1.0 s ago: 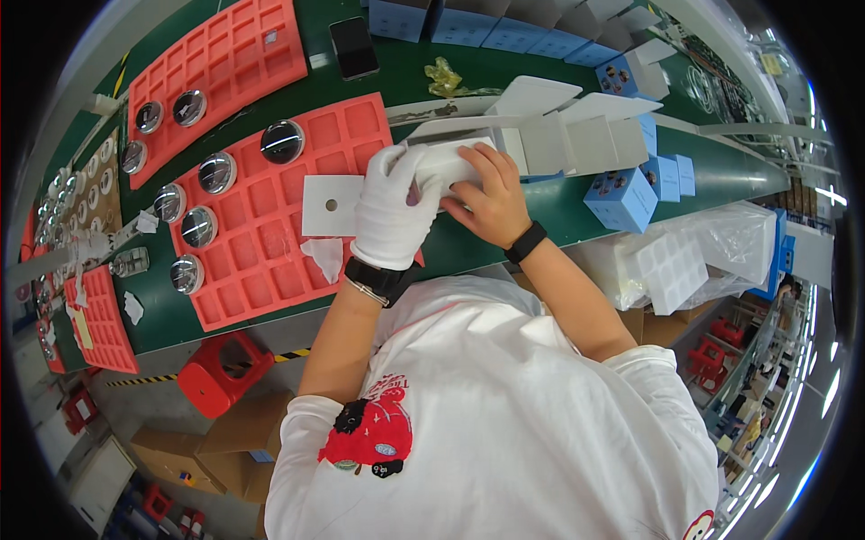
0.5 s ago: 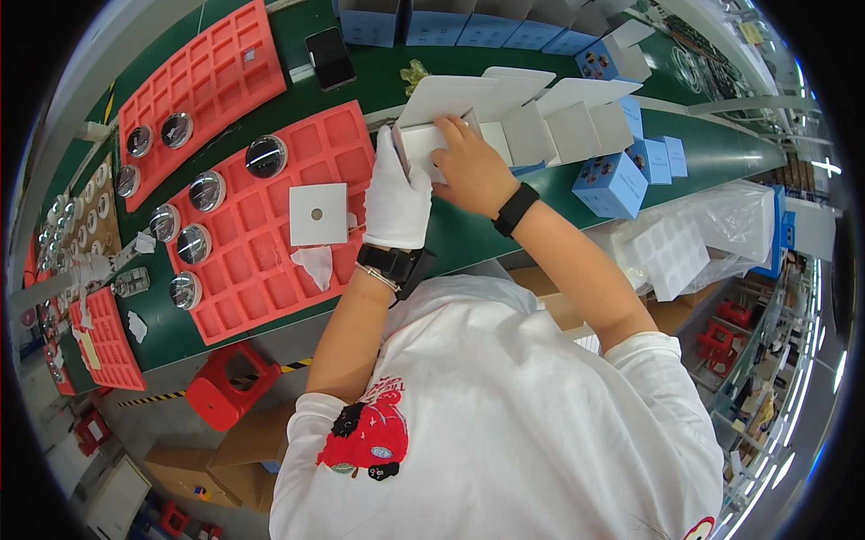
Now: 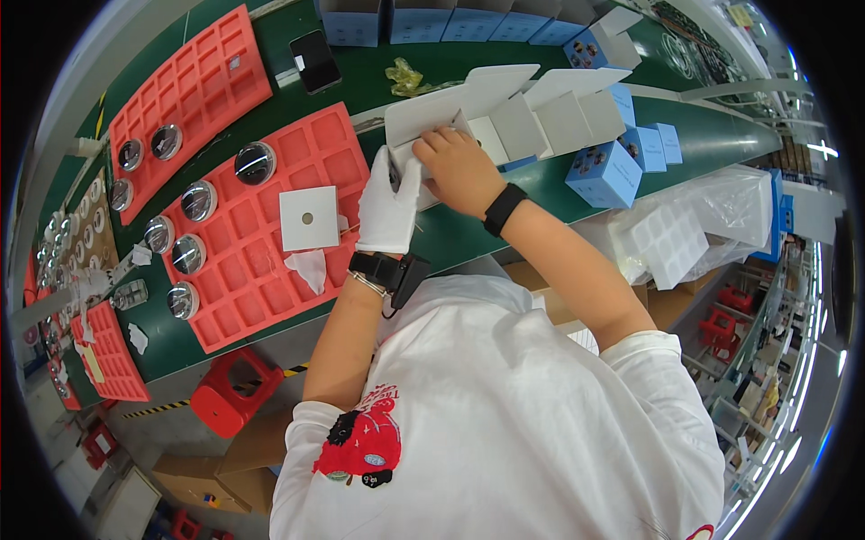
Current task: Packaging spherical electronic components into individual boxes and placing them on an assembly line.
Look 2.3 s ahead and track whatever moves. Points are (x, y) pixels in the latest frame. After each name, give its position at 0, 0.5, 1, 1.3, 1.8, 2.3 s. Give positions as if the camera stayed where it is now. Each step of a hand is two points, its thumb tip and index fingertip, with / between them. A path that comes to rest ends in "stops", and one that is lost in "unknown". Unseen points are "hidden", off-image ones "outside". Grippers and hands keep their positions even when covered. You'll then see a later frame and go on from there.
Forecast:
left hand: (405, 168)/(381, 145) (398, 169)/(378, 148) (405, 175)/(381, 151) (405, 178)/(382, 157) (397, 176)/(368, 152) (335, 163)/(311, 145)
right hand: (430, 174)/(422, 148) (421, 185)/(404, 141) (428, 208)/(416, 176) (413, 198)/(404, 173) (406, 211)/(413, 202) (487, 219)/(478, 201)

